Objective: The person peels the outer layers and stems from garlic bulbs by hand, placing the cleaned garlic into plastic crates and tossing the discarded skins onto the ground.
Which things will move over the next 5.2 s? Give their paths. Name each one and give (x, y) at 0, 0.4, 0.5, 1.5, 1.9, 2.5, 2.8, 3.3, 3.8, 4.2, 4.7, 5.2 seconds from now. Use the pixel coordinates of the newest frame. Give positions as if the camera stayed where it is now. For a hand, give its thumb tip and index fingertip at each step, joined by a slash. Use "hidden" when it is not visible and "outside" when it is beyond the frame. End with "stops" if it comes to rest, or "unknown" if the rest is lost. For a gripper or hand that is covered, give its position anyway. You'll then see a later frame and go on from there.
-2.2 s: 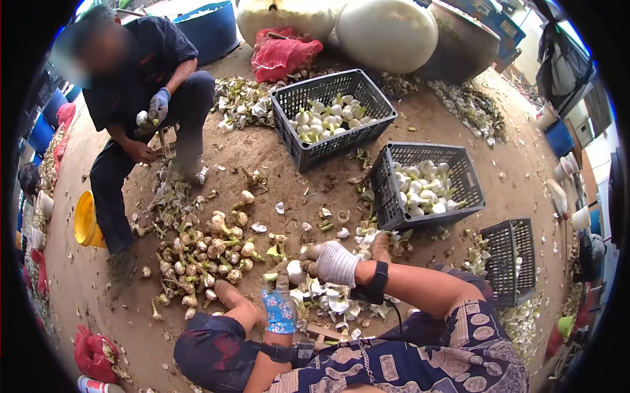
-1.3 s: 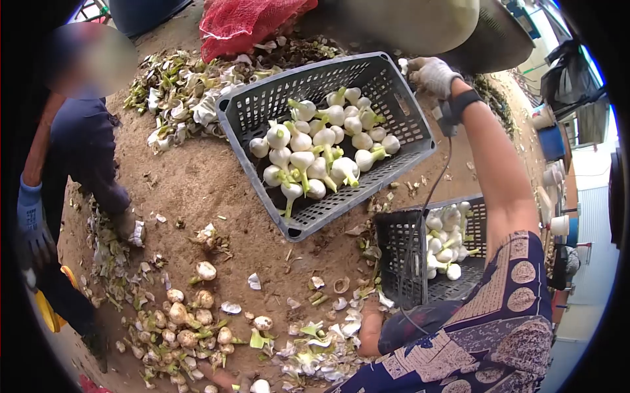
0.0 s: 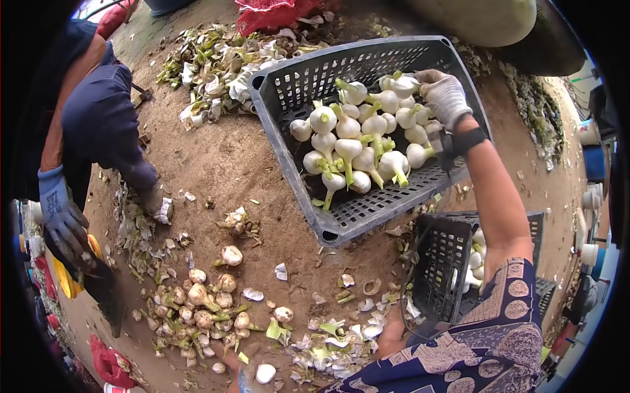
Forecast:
peeled white garlic bulb: (265, 373) (306, 334) (301, 330) (276, 302) (270, 295) (274, 304) (280, 305) (272, 307) (282, 302) (262, 311) (268, 308) (272, 326)
peeled garlic bulb with long stem: (403, 85) (273, 305) (265, 294) (302, 234) (260, 270) (267, 280) (274, 279) (265, 285) (274, 278) (256, 289) (262, 285) (266, 307)
handful of peeled garlic bulbs: hidden hidden hidden hidden hidden hidden hidden hidden hidden (351, 107) (313, 125) (398, 149)
left hand: (266, 354)/(264, 338) (291, 323)/(307, 281) (282, 319)/(304, 281) (301, 249)/(297, 228) (264, 272)/(260, 266) (268, 284)/(266, 277) (275, 284)/(273, 276) (267, 288)/(265, 281) (275, 283)/(271, 274) (252, 293)/(256, 287) (255, 290)/(262, 285) (248, 308)/(264, 297)
right hand: (418, 90)/(412, 82) (323, 302)/(294, 303) (325, 304)/(306, 305) (351, 119)/(335, 107) (315, 177)/(308, 166) (293, 146)/(290, 135) (295, 142)/(299, 140) (350, 111)/(343, 101) (348, 112)/(344, 97) (349, 112)/(360, 99) (294, 123)/(300, 118) (419, 121)/(398, 121)

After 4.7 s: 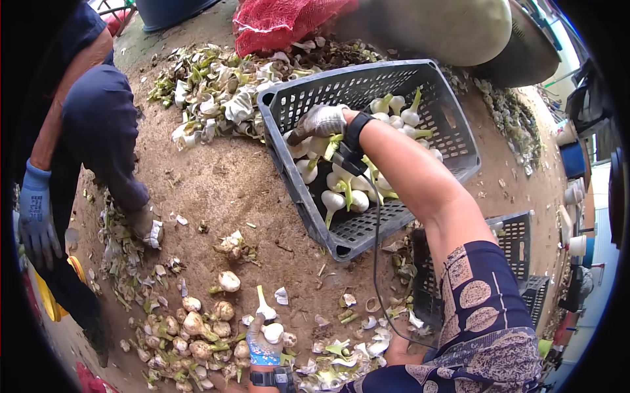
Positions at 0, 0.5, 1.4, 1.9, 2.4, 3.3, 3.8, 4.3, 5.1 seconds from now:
peeled white garlic bulb: (273, 333) (283, 350) hidden hidden hidden hidden hidden hidden hidden
peeled garlic bulb with long stem: (265, 310) (276, 330) hidden hidden hidden hidden hidden hidden hidden
handful of peeled garlic bulbs: (313, 145) (401, 163) hidden hidden hidden hidden hidden hidden hidden
dark plastic crate: (534, 298) (534, 298) (534, 298) (536, 342) (526, 337) (488, 371) stops
left hand: (258, 315)/(265, 310) (257, 333)/(273, 321) unknown
right hand: (296, 143)/(299, 139) (421, 136)/(400, 137) unknown

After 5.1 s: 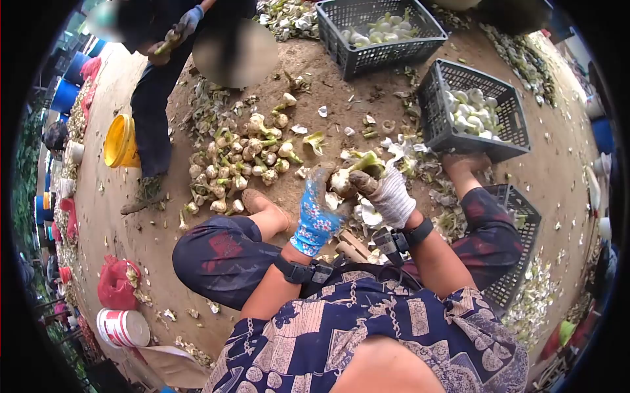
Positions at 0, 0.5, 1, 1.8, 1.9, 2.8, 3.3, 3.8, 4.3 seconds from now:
garlic bulb with green stem: (343, 181) (364, 208) (357, 204) (346, 210) (343, 216) (346, 208) (540, 215) hidden hidden
garlic bulb with green stem: hidden hidden hidden hidden hidden hidden hidden (294, 162) (364, 190)
left hand: (349, 196)/(333, 167) (365, 225)/(362, 190) (356, 220)/(357, 190) (332, 187)/(353, 193) (324, 189)/(349, 194) (331, 189)/(344, 178) (307, 146)/(300, 127) (302, 165)/(295, 157) (364, 208)/(363, 165)
right hand: (353, 173)/(348, 171) (379, 204)/(370, 207) (366, 197)/(361, 201) (356, 240)/(349, 231) (428, 210)/(402, 192) (368, 223)/(363, 185) (535, 221)/(545, 199) (418, 175)/(414, 166) (377, 172)/(375, 194)

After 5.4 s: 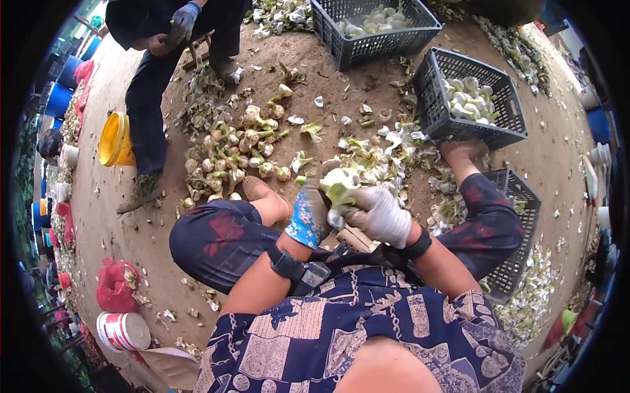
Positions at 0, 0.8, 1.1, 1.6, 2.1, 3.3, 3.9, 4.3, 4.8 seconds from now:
garlic bulb with green stem: (337, 192) (341, 196) (321, 185) (313, 178) (312, 172) hidden hidden hidden hidden
garlic bulb with green stem: hidden hidden hidden hidden hidden (338, 142) (368, 205) (364, 195) (341, 187)
left hand: (321, 162)/(340, 163) (341, 186)/(345, 164) (298, 175)/(315, 157) (294, 169)/(308, 162) (295, 163)/(305, 153) (343, 152)/(335, 133) (363, 206)/(369, 178) (359, 191)/(364, 171) (321, 157)/(353, 168)
right hand: (353, 207)/(349, 204) (360, 187)/(362, 189) (397, 228)/(391, 223) (380, 213)/(371, 192) (368, 196)/(358, 163) (376, 143)/(376, 147) (390, 201)/(380, 201) (381, 194)/(369, 193) (457, 182)/(443, 172)

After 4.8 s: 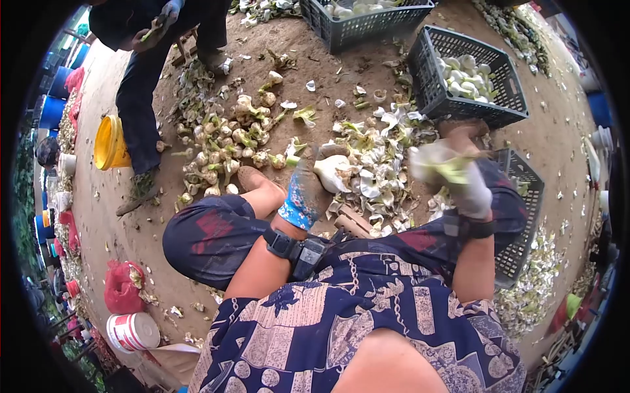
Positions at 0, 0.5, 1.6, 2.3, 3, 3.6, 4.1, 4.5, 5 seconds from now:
garlic bulb with green stem: (333, 173) (344, 175) (341, 182) (320, 168) (551, 224) hidden hidden hidden hidden
garlic bulb with green stem: hidden hidden hidden hidden (238, 100) (286, 109) (383, 179) (370, 200) (362, 157)
left hand: (310, 143)/(345, 152) (327, 159)/(337, 147) (323, 168)/(345, 160) (304, 143)/(323, 146) (250, 102)/(238, 94) (294, 107)/(291, 104) (392, 204)/(381, 148) (379, 213)/(372, 161) (345, 171)/(352, 142)
right hand: (456, 163)/(440, 152) (385, 165)/(383, 157) (370, 185)/(368, 173) (417, 185)/(414, 176) (551, 230)/(553, 217) (391, 123)/(390, 115) (398, 169)/(394, 169) (397, 191)/(391, 194) (382, 173)/(367, 167)

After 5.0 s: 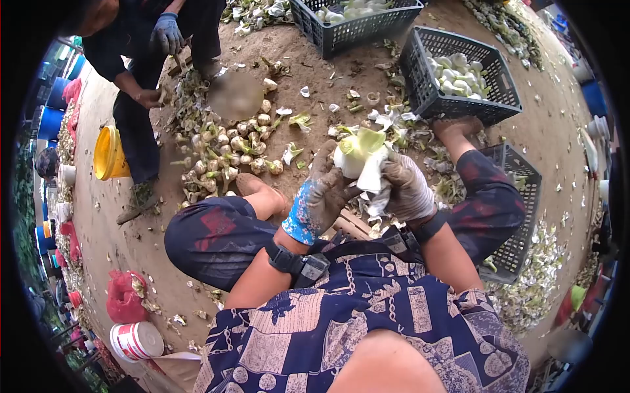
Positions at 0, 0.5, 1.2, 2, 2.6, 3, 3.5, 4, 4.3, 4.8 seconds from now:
garlic bulb with green stem: (354, 157) (341, 180) (336, 182) (325, 203) (333, 196) (318, 195) (320, 203) (318, 201) (303, 183) (475, 160)
left hand: (338, 172)/(345, 143) (326, 157)/(349, 156) (334, 172)/(337, 160) (322, 171)/(345, 169) (326, 185)/(326, 155) (284, 155)/(280, 134) (311, 163)/(319, 158) (304, 164)/(316, 163) (286, 158)/(304, 158) (390, 141)/(394, 134)
right hand: (374, 172)/(360, 167) (427, 169)/(428, 159) (349, 184)/(350, 179) (344, 236)/(336, 227) (341, 201)/(346, 205) (352, 197)/(355, 195) (336, 212)/(323, 189) (346, 224)/(341, 217) (361, 198)/(365, 195) (474, 178)/(483, 145)

